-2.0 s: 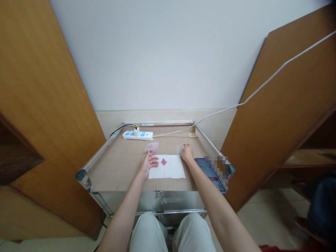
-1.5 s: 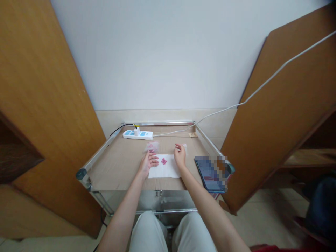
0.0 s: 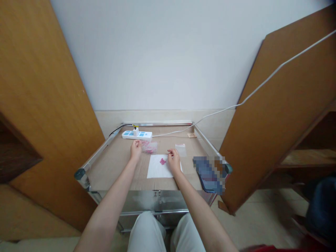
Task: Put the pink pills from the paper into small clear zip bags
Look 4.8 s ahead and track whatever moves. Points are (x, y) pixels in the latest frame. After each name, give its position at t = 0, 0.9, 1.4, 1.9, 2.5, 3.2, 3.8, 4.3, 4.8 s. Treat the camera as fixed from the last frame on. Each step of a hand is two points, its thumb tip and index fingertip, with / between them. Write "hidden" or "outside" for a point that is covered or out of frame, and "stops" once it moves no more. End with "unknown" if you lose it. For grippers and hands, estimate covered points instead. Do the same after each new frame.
small clear zip bag: (149, 146) (153, 156) (151, 157) (150, 158) (152, 159) stops
left hand: (141, 142)/(141, 142) (145, 153)/(143, 154) (144, 153)/(143, 155) (147, 156)/(143, 154) (155, 159)/(154, 159) (154, 159)/(153, 160) stops
right hand: (171, 154)/(168, 152) (163, 157)/(160, 158) (161, 158)/(159, 157) (158, 157)/(158, 157) (159, 158)/(157, 158) (156, 161)/(155, 160) stops

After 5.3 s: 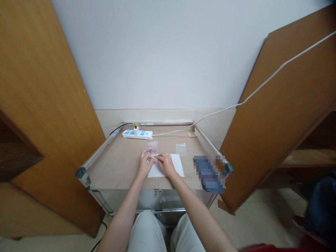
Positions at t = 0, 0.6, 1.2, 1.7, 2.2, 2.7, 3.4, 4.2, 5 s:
left hand: (152, 158)/(153, 160) (146, 157)/(148, 154) (156, 163)/(155, 150) (159, 164)/(158, 151) (158, 163)/(159, 152) (158, 161)/(159, 152) (158, 165)/(160, 154) (160, 167)/(162, 156) unknown
right hand: (158, 160)/(154, 158) (160, 158)/(156, 156) (158, 157)/(157, 155) (158, 157)/(157, 155) (157, 158)/(157, 156) (163, 154)/(159, 155) (167, 151)/(160, 152) stops

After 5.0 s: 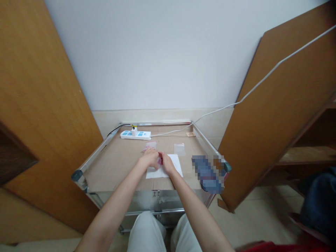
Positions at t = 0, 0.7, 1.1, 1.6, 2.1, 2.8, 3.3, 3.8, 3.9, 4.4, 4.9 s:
small clear zip bag: (157, 157) (156, 154) (155, 154) (155, 160) (156, 163) (155, 166) (156, 165) (156, 162) (156, 162) (154, 157) (174, 148)
right hand: (163, 153)/(157, 154) (164, 152)/(160, 150) (160, 155)/(159, 155) (161, 155)/(160, 154) (159, 156)/(159, 155) (159, 157)/(158, 158) (160, 156)/(157, 157) (160, 155)/(157, 155) (160, 155)/(157, 154) (162, 157)/(159, 154) (178, 148)/(177, 143)

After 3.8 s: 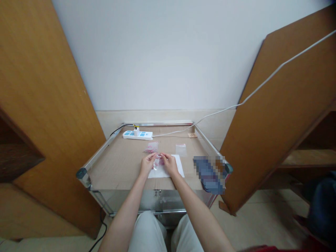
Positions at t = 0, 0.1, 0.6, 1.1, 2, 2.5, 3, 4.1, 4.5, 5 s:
small clear zip bag: (158, 162) (158, 162) (156, 157) (175, 149) (181, 149) stops
left hand: (156, 155)/(157, 153) (156, 155)/(156, 152) (151, 153)/(151, 149) (148, 154)/(148, 151) (148, 155)/(148, 153) (149, 154)/(149, 150) (153, 151)/(152, 148) (149, 146)/(150, 146) (152, 150)/(153, 147) (153, 149)/(153, 149)
right hand: (162, 155)/(159, 155) (163, 155)/(159, 154) (164, 157)/(161, 155) (180, 148)/(179, 144) (171, 152)/(169, 148) (169, 157)/(166, 155) stops

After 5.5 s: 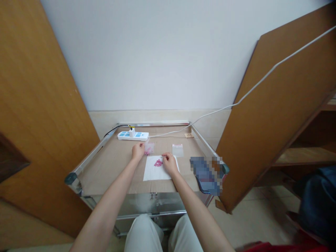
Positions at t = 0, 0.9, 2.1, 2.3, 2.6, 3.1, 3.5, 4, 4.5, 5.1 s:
small clear zip bag: (149, 148) (149, 149) (150, 158) (151, 158) (151, 162) stops
left hand: (144, 145)/(145, 145) (147, 151)/(150, 146) (146, 158)/(146, 154) (146, 158)/(146, 155) (147, 160)/(147, 158) (151, 161)/(150, 161) (150, 161)/(151, 161) (151, 162)/(151, 163) (150, 164)/(150, 165) (150, 164)/(150, 166)
right hand: (166, 158)/(162, 156) (166, 158)/(162, 156) (161, 158)/(157, 157) (160, 159)/(157, 158) (159, 160)/(156, 160) (154, 162)/(152, 162) (153, 163)/(152, 162) (154, 163)/(154, 164) stops

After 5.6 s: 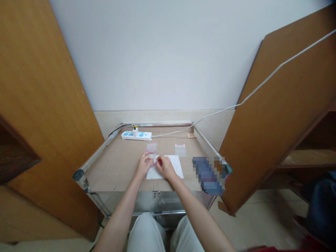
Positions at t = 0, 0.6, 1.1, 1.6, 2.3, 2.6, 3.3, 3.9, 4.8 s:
left hand: (152, 160)/(153, 162) (148, 160)/(150, 157) (151, 161)/(151, 153) (158, 165)/(158, 150) (157, 165)/(159, 153) (156, 165)/(158, 153) (156, 165)/(158, 155) (156, 168)/(159, 157) (155, 172)/(157, 159)
right hand: (158, 162)/(157, 162) (160, 159)/(157, 157) (159, 159)/(157, 158) (159, 160)/(156, 155) (157, 162)/(157, 154) (158, 160)/(157, 155) (165, 154)/(160, 153) (163, 155)/(156, 155) (162, 156)/(156, 156)

